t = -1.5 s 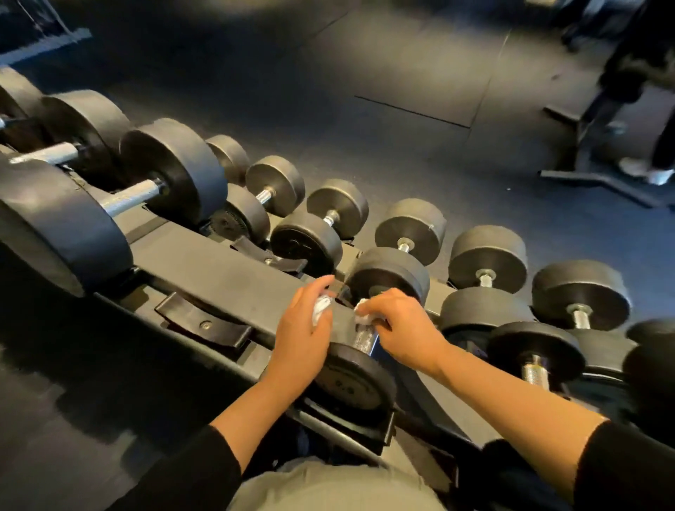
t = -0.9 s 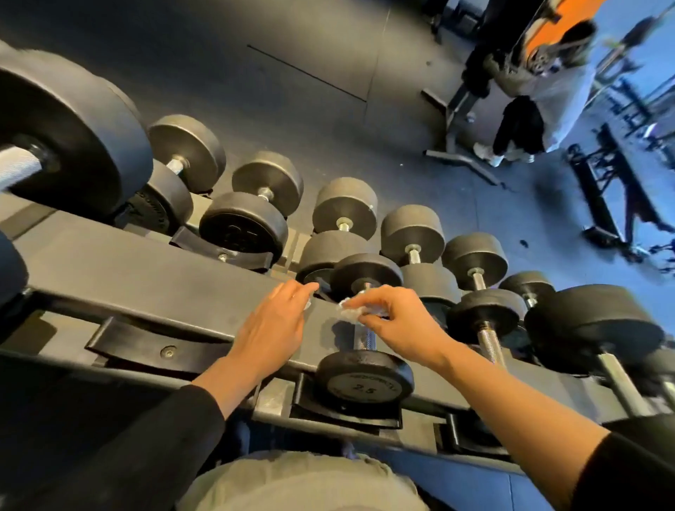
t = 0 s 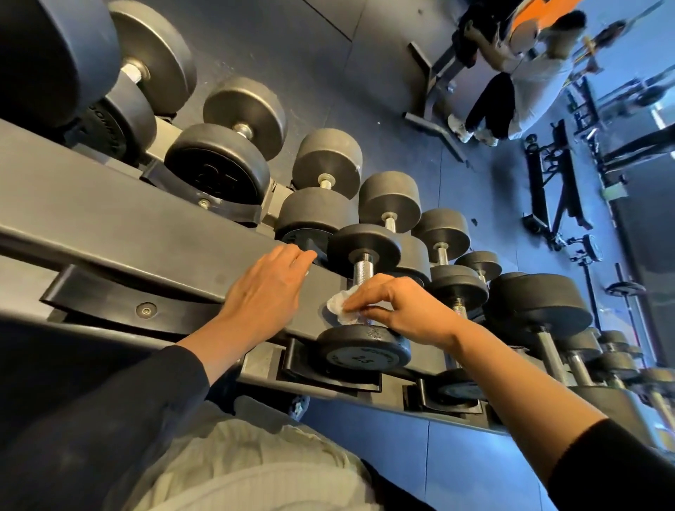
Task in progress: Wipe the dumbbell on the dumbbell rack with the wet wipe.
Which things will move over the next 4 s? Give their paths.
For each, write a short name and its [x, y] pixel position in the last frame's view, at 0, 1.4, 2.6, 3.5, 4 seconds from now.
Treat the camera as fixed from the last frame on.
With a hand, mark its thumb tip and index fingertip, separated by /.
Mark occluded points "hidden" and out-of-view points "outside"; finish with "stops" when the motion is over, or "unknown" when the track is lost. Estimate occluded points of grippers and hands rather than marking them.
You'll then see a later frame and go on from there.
crumpled white wet wipe: [341, 307] [309, 218] outside outside outside
left hand: [296, 286]/[313, 255] [259, 247]/[281, 213] outside outside outside
right hand: [357, 311]/[340, 304] [313, 223]/[314, 209] outside outside outside

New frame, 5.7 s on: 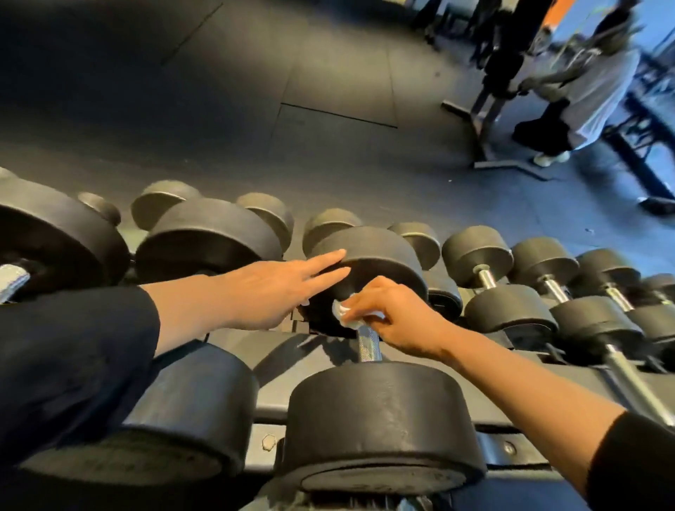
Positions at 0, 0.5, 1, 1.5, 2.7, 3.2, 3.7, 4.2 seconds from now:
crumpled white wet wipe: [345, 312] [343, 350] [371, 322] [337, 297] [217, 309] [214, 301] [191, 347] [187, 284]
balled-up white wipe wad: [304, 302] [303, 306] [302, 310] [294, 276] [147, 313] stops
right hand: [362, 318]/[340, 309] [361, 360]/[344, 353] [377, 334]/[367, 323] [343, 311]/[336, 300] [214, 314]/[209, 303] [212, 304]/[207, 298] [184, 361]/[170, 350] [198, 309]/[176, 289]

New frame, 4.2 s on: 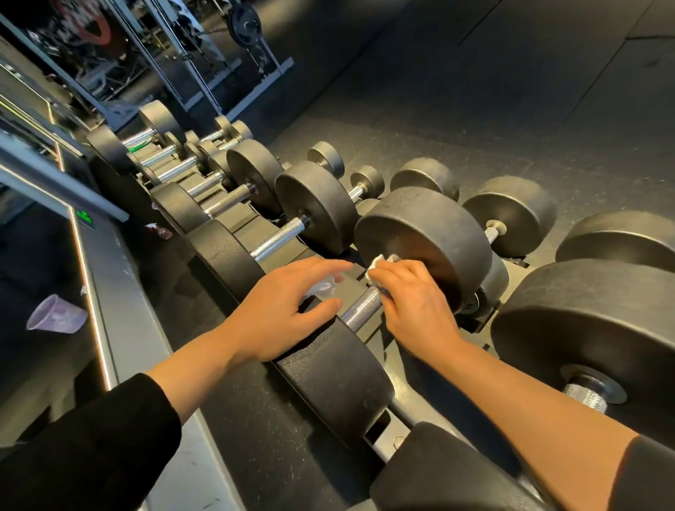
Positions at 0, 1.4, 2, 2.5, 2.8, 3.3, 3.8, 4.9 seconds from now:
crumpled white wet wipe: [377, 267] [364, 273] [358, 273] [341, 265] [306, 234] [301, 235] [293, 231] [284, 225]
balled-up white wipe wad: [322, 287] hidden hidden hidden hidden [233, 208] [230, 217] [220, 216]
left hand: [344, 295]/[359, 261] [332, 240]/[356, 225] [339, 250]/[362, 232] [333, 236]/[357, 219] [292, 197]/[313, 177] [232, 210]/[248, 187] [229, 215]/[251, 205] [226, 212]/[248, 207]
right hand: [379, 292]/[367, 268] [367, 282]/[361, 275] [354, 286]/[357, 276] [339, 271]/[340, 261] [305, 238]/[305, 230] [294, 232]/[299, 228] [294, 226]/[296, 226] [289, 233]/[280, 219]

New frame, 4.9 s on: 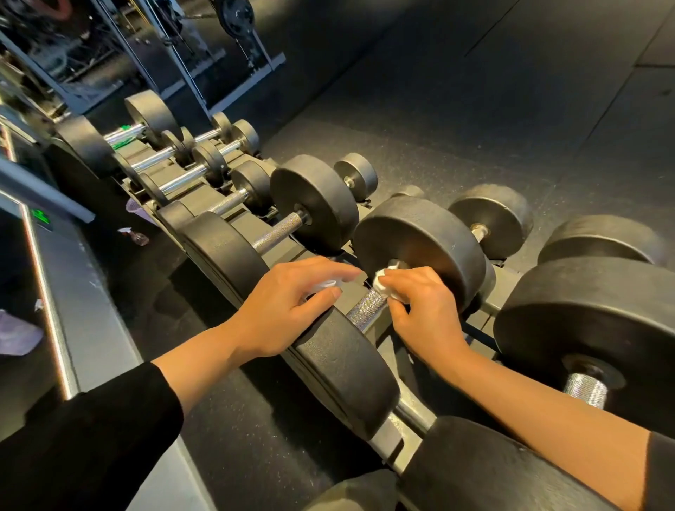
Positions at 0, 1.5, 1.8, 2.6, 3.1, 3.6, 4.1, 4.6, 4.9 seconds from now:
crumpled white wet wipe: [385, 283] [366, 282] [354, 289] [352, 296] [374, 272] [343, 255] [283, 238] [297, 227] [298, 222]
balled-up white wipe wad: [325, 286] [336, 232] [339, 234] [339, 250] [337, 246] [326, 217] [247, 197] [223, 210] [224, 208]
left hand: [340, 283]/[364, 271] [338, 234]/[370, 198] [337, 239]/[371, 204] [341, 246]/[373, 210] [339, 242]/[370, 206] [326, 216]/[354, 194] [255, 202]/[274, 172] [226, 209]/[251, 190] [226, 207]/[252, 191]
right hand: [393, 296]/[380, 276] [373, 298]/[360, 288] [370, 301]/[347, 294] [354, 311]/[350, 299] [371, 288]/[369, 270] [343, 265]/[341, 251] [278, 242]/[277, 233] [295, 228]/[294, 219] [295, 220]/[295, 214]

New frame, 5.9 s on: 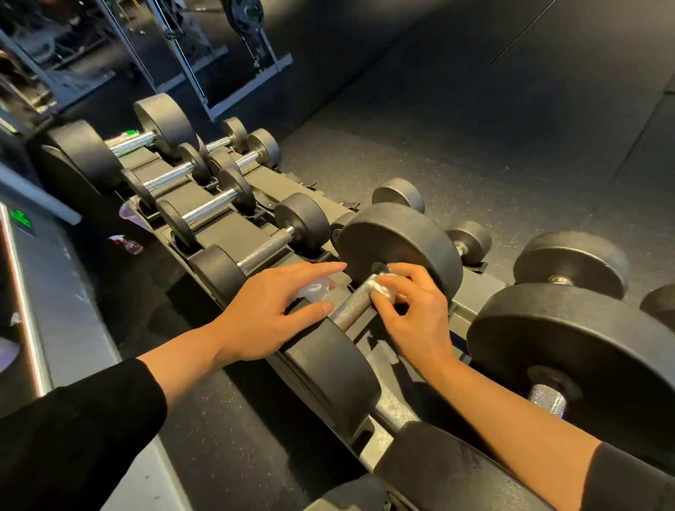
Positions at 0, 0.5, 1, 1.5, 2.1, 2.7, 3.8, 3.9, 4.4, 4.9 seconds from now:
crumpled white wet wipe: [381, 286] [349, 308] [355, 278] [351, 285] [344, 266] [329, 306] [282, 243] [275, 242] [286, 246] [282, 244]
balled-up white wipe wad: [314, 289] [313, 288] [308, 280] [318, 238] [327, 264] [330, 264] [264, 223] [249, 223] [233, 237] [232, 240]
left hand: [333, 299]/[347, 259] [333, 298]/[345, 261] [328, 279]/[345, 265] [320, 243]/[337, 198] [332, 275]/[346, 215] [330, 273]/[350, 216] [263, 224]/[277, 191] [246, 226]/[259, 198] [233, 237]/[250, 224] [235, 240]/[252, 225]
right hand: [375, 289]/[373, 277] [355, 318]/[344, 306] [362, 284]/[348, 270] [364, 292]/[346, 287] [350, 271]/[344, 252] [335, 320]/[327, 305] [291, 242]/[282, 236] [282, 242]/[274, 236] [287, 245]/[284, 237] [282, 246]/[277, 237]

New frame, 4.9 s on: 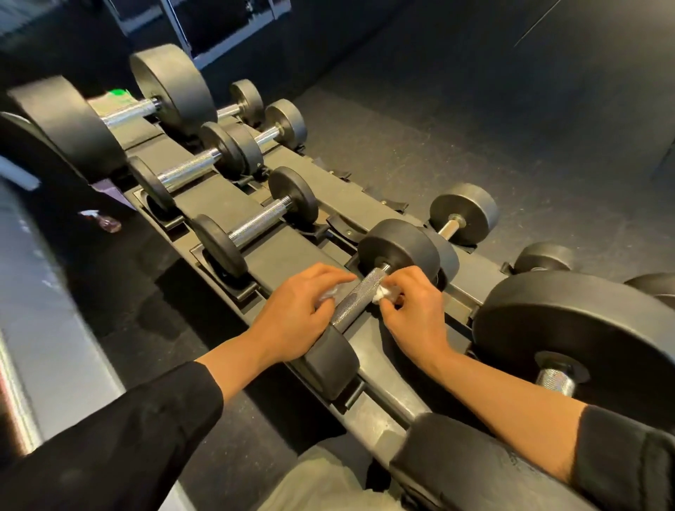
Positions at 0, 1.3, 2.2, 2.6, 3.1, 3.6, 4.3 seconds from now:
crumpled white wet wipe: [385, 293] [343, 326] [366, 271] [342, 303] [346, 279] [345, 284] [329, 245]
balled-up white wipe wad: [328, 294] [326, 296] [314, 254] [329, 258] [330, 261] [331, 263] [297, 251]
left hand: [332, 294]/[355, 272] [337, 299]/[356, 276] [313, 258]/[331, 241] [321, 265]/[337, 249] [320, 266]/[335, 252] [320, 269]/[336, 256] [290, 255]/[308, 239]
right hand: [383, 295]/[379, 283] [348, 330]/[333, 322] [377, 286]/[358, 274] [349, 321]/[330, 305] [353, 286]/[346, 282] [343, 294]/[345, 272] [336, 248]/[332, 233]

